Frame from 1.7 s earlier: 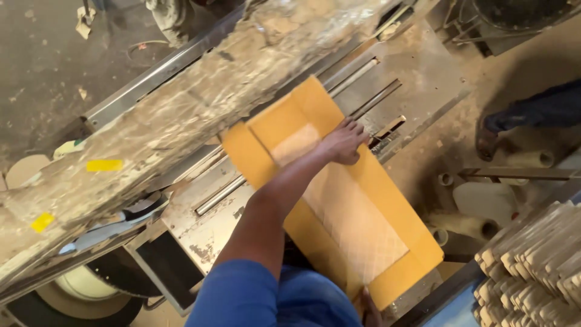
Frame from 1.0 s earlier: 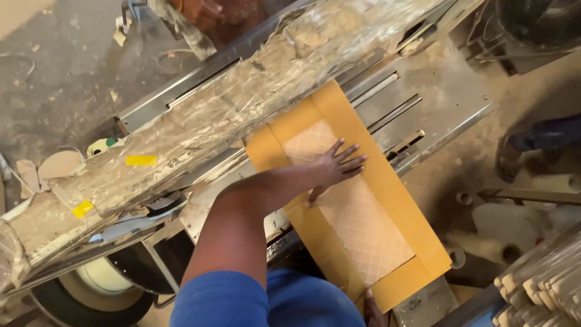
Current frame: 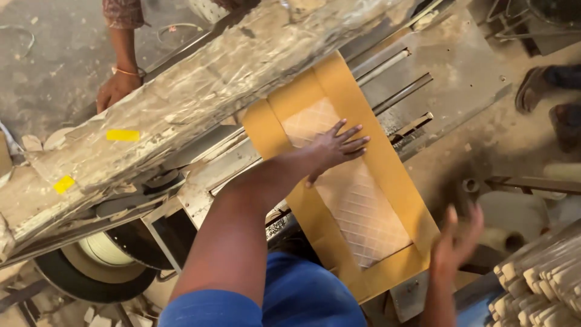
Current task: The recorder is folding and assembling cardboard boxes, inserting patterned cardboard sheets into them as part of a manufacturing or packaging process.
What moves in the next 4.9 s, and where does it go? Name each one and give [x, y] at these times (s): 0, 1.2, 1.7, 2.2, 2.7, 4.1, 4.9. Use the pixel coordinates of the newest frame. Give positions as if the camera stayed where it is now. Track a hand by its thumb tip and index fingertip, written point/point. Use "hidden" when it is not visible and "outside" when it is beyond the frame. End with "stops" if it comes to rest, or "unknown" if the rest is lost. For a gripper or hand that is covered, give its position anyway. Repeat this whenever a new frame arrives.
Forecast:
yellow cardboard box with patterned insert: [340, 179] [345, 184] [336, 175] [328, 157] [299, 103] [306, 98] [305, 95]
left hand: [303, 186]/[366, 151] [307, 189]/[366, 149] [298, 181]/[356, 144] [290, 161]/[348, 123] [279, 158]/[330, 123] [334, 212]/[323, 185] [355, 164]/[348, 163]
right hand: [445, 216]/[470, 213] [464, 224]/[486, 224] [425, 251]/[407, 236] [408, 224]/[394, 215] [373, 156]/[413, 153] [388, 176]/[384, 156] [390, 177]/[389, 156]

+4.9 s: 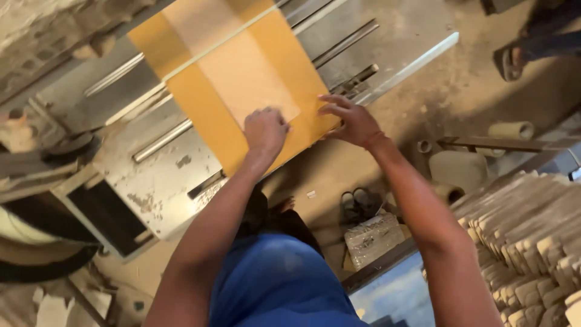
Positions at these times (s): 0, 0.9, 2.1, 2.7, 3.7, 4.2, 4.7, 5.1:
yellow cardboard box with patterned insert: [222, 45] [226, 55] outside outside hidden hidden hidden hidden
left hand: [288, 126]/[280, 126] [254, 179]/[246, 158] [208, 92]/[199, 69] [235, 107]/[205, 76] [298, 179]/[313, 144] outside/[392, 319] outside outside
right hand: [323, 139]/[320, 116] [324, 132]/[315, 120] [273, 46]/[265, 27] [270, 67]/[268, 29] [302, 301]/[310, 298] outside outside outside

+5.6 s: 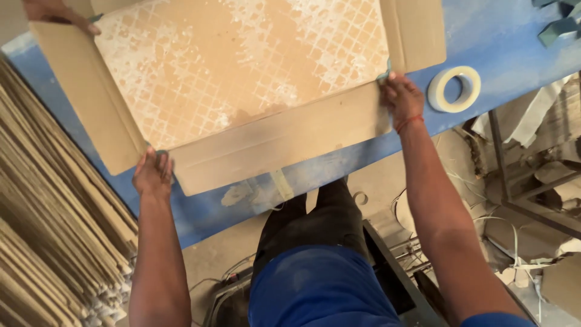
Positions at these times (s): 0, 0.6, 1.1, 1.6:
yellow cardboard box with patterned insert: [243, 56] [244, 49] [245, 34] [256, 24]
dark green corner protector: [160, 154] [155, 142] hidden hidden
left hand: [151, 149]/[150, 149] [155, 139]/[154, 138] [166, 147]/[145, 136] [207, 131]/[164, 125]
right hand: [393, 74]/[397, 73] [391, 67]/[396, 66] [386, 77]/[377, 64] [387, 103]/[377, 88]

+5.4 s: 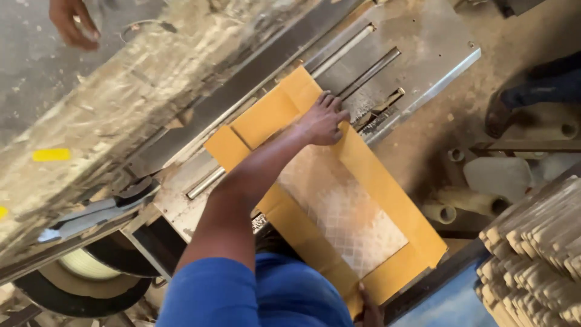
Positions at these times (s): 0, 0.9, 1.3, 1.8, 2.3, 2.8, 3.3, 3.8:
yellow cardboard box with patterned insert: [325, 193] [313, 158] [315, 158] [313, 155] [313, 154] [310, 154] [298, 134] [278, 84]
left hand: [337, 133]/[348, 121] [278, 178]/[332, 127] [279, 178]/[331, 127] [279, 178]/[330, 127] [280, 177]/[329, 126] [279, 177]/[329, 126] [280, 121]/[308, 91] [299, 148]/[292, 112]
right hand: [361, 283]/[360, 280] [353, 248]/[344, 241] [351, 246]/[339, 239] [354, 246]/[345, 239] [355, 245]/[345, 240] [355, 248]/[356, 238] [327, 219]/[327, 214] [285, 165]/[300, 158]

